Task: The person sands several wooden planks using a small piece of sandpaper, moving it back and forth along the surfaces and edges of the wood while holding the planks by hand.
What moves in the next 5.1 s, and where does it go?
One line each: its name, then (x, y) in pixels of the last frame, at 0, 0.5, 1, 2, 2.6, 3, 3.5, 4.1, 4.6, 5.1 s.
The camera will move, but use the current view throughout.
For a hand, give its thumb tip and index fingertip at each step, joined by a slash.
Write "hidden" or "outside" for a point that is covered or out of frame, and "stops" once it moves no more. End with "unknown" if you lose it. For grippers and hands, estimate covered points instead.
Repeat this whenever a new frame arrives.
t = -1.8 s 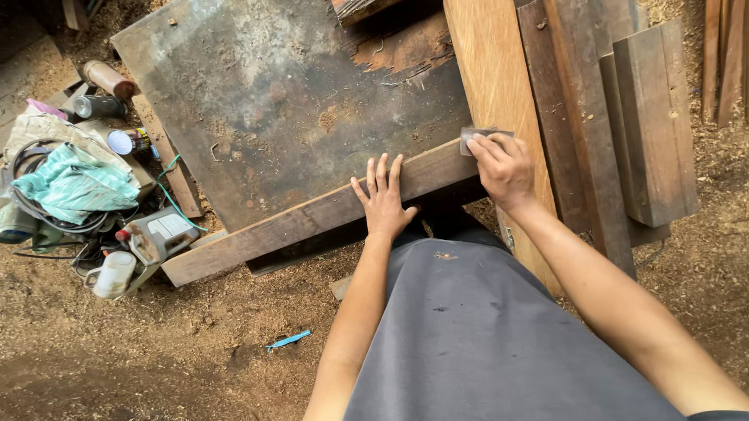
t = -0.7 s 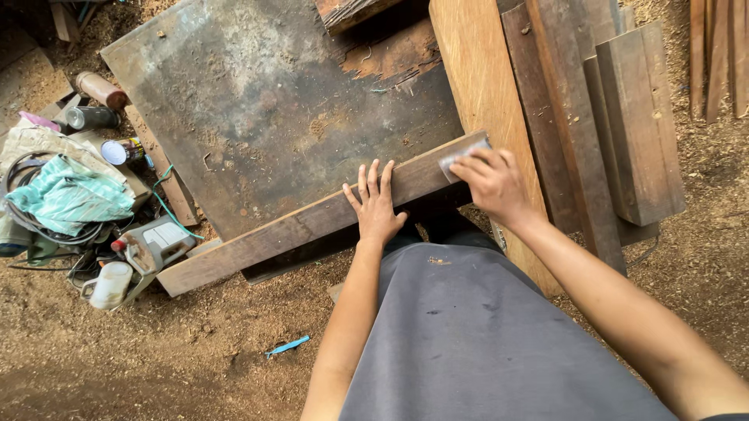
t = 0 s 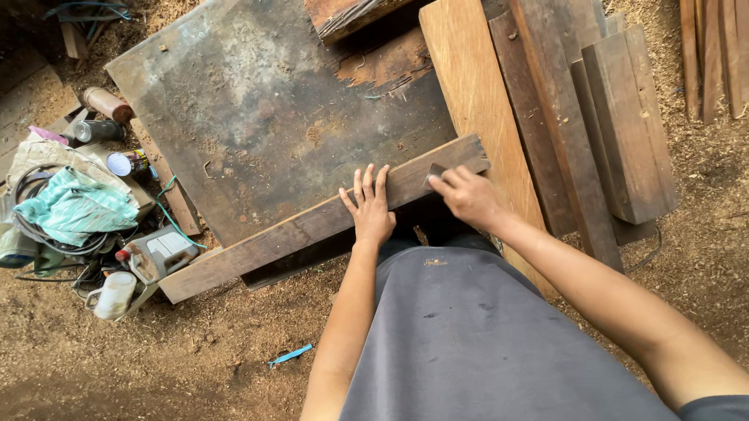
small piece of sandpaper: (439, 174) (447, 162) (469, 126) (482, 133) (427, 161) (424, 153) (389, 169) (448, 134) (417, 151) (455, 141)
right hand: (447, 191)/(432, 179) (465, 168)/(446, 166) (478, 142)/(466, 126) (470, 151)/(471, 130) (427, 173)/(423, 159) (414, 169)/(416, 148) (387, 189)/(386, 179) (432, 149)/(434, 142) (408, 165)/(410, 159) (440, 152)/(445, 147)

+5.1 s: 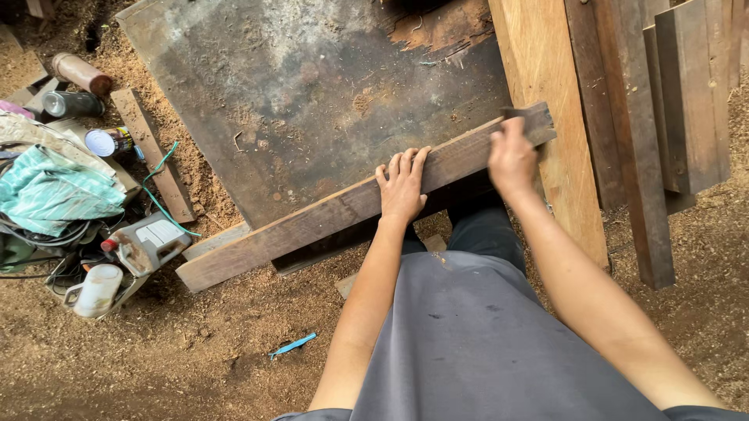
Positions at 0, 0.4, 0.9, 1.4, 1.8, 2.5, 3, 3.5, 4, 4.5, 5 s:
long dark wooden plank: (367, 199) (369, 197) (372, 199) (380, 200) (385, 197) (383, 198) (377, 190) (364, 186) (360, 181) (355, 182) (342, 170)
small piece of sandpaper: (514, 118) (498, 120) (514, 121) (523, 129) (522, 134) (504, 139) (493, 146) (512, 103) (514, 90) (518, 83) (512, 96)
left hand: (421, 199)/(424, 149) (422, 198)/(425, 147) (449, 192)/(434, 140) (461, 195)/(453, 143) (452, 193)/(456, 142) (460, 191)/(459, 137) (460, 187)/(447, 130) (449, 164)/(436, 130) (454, 159)/(438, 130) (428, 158)/(433, 129) (428, 145)/(417, 116)
right hand: (497, 130)/(501, 124) (482, 135)/(488, 114) (521, 139)/(514, 128) (526, 145)/(519, 141) (531, 152)/(520, 147) (521, 152)/(511, 147) (506, 151)/(498, 137) (511, 113)/(501, 106) (519, 111)/(501, 96) (530, 102)/(512, 87) (527, 103)/(515, 98)

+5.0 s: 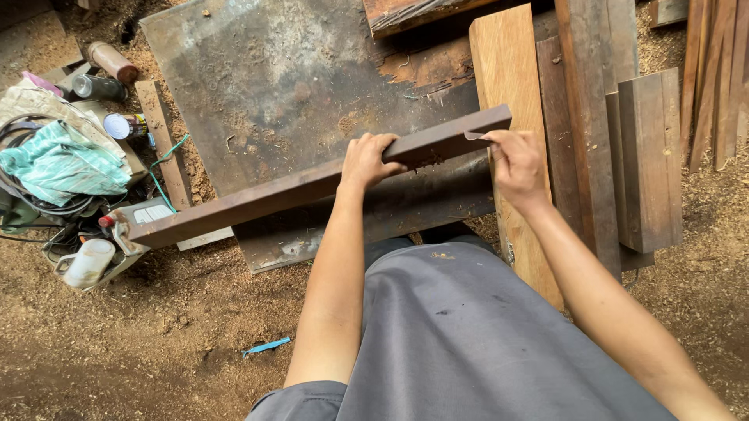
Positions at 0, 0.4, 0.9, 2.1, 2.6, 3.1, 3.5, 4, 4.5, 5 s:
long dark wooden plank: (322, 181) (322, 177) (323, 178) (332, 183) (336, 189) (337, 189) (341, 190) (341, 190) (341, 190) (336, 193)
small piece of sandpaper: (477, 137) (445, 141) (438, 151) (475, 151) (456, 175) (474, 188) (467, 177) (494, 187) (502, 155) (484, 142)
left hand: (404, 169)/(397, 141) (405, 162)/(392, 134) (405, 164)/(392, 136) (405, 170)/(402, 145) (403, 178)/(406, 152) (418, 179)/(410, 149) (456, 176)/(458, 165) (462, 207)/(458, 188) (457, 211)/(455, 206) (413, 188)/(410, 151)
right hand: (491, 145)/(480, 139) (462, 132)/(456, 128) (451, 145)/(452, 143) (493, 153)/(485, 145) (468, 173)/(469, 163) (473, 181)/(473, 172) (482, 169)/(483, 163) (493, 173)/(493, 172) (511, 152)/(510, 150) (475, 149)/(479, 119)

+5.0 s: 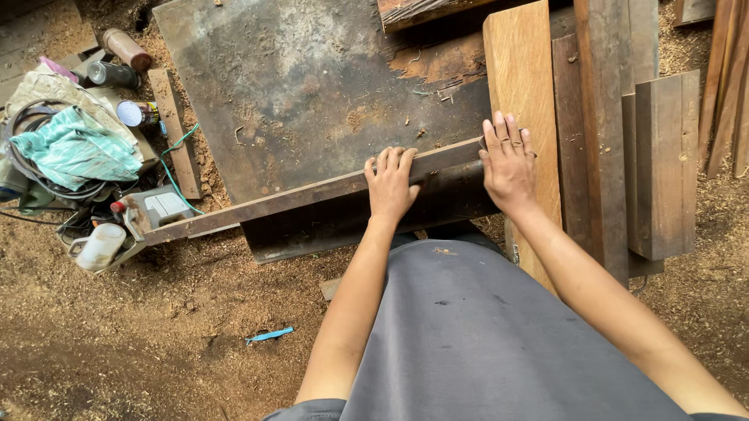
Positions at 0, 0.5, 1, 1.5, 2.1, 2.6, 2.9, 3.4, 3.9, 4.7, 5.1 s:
long dark wooden plank: (336, 189) (334, 194) (347, 196) (346, 186) (349, 193) (356, 195) (366, 197) (375, 192) (362, 192) stops
small piece of sandpaper: (487, 143) (453, 153) (455, 163) (449, 144) (507, 143) (483, 149) (488, 158) (418, 167) (397, 169) (393, 171) (397, 161)
left hand: (414, 187)/(411, 149) (405, 186)/(413, 162) (427, 186)/(430, 164) (431, 178)/(422, 152) (425, 184)/(427, 164) (435, 198)/(432, 160) (420, 213)/(403, 171) (389, 218)/(373, 177) (379, 218)/(363, 172) (364, 212)/(360, 179) (359, 212)/(357, 179)
right hand: (477, 150)/(483, 119) (444, 165)/(445, 135) (455, 171)/(451, 149) (446, 159)/(444, 138) (494, 148)/(496, 137) (475, 163)/(471, 152) (473, 175)/(471, 158) (411, 184)/(411, 164) (391, 186)/(391, 168) (385, 185)/(386, 163) (391, 178)/(392, 163)

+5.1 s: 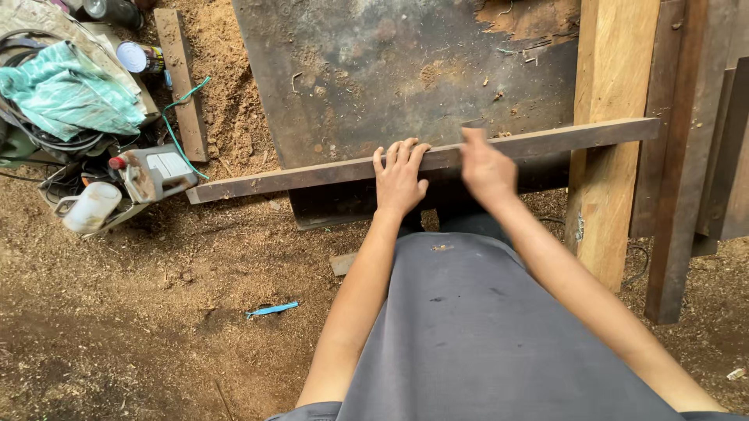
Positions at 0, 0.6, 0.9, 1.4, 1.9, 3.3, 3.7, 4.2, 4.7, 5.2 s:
small piece of sandpaper: (474, 127) (488, 144) (463, 156) (486, 149) (474, 152) (452, 154) (484, 146) (465, 151) (468, 159) (497, 142)
left hand: (421, 182)/(425, 146) (418, 182)/(425, 146) (420, 181)/(427, 145) (423, 176)/(425, 147) (424, 178)/(425, 148) (419, 178)/(423, 148) (422, 176)/(427, 146) (425, 177)/(431, 148) (425, 174)/(429, 146) (428, 165)/(424, 139)
right hand: (465, 146)/(467, 130) (490, 155)/(492, 157) (475, 168)/(474, 165) (488, 164)/(490, 154) (462, 171)/(480, 128) (447, 173)/(456, 132) (476, 165)/(490, 123) (464, 171)/(471, 129) (467, 175)/(468, 135) (488, 157)/(496, 118)

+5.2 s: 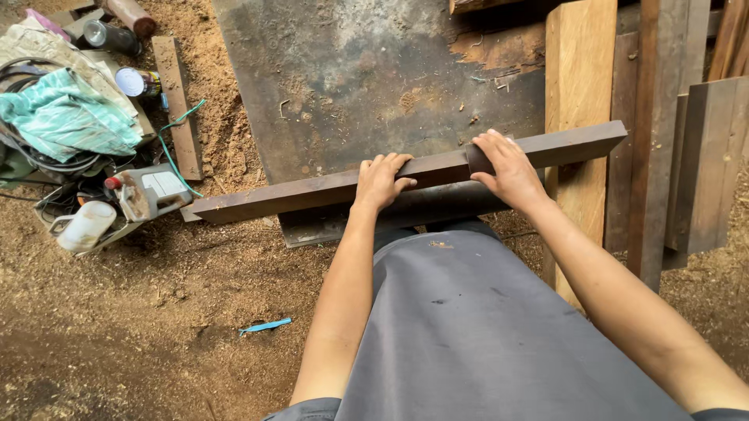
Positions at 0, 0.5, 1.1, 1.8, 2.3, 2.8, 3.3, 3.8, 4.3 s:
long dark wooden plank: (410, 174) (412, 172) (421, 177) (430, 174) (432, 175) (423, 177) (421, 173) (424, 181) (406, 197)
small piece of sandpaper: (477, 159) (475, 157) (446, 171) (417, 174) (411, 176) (419, 178) (385, 181) (373, 190) (338, 209)
left hand: (414, 181)/(410, 157) (415, 184)/(413, 159) (414, 191)/(417, 166) (405, 204)/(388, 160) (406, 210)/(381, 165) (370, 222)/(354, 178) (365, 225)/(347, 180) (351, 233)/(333, 191) (329, 242)/(314, 201)
right hand: (470, 173)/(476, 137) (472, 178)/(473, 142) (447, 188)/(443, 148) (426, 191)/(418, 155) (413, 193)/(407, 157) (414, 192)/(411, 157) (384, 199)/(382, 164) (373, 210)/(370, 174) (346, 219)/(337, 192)

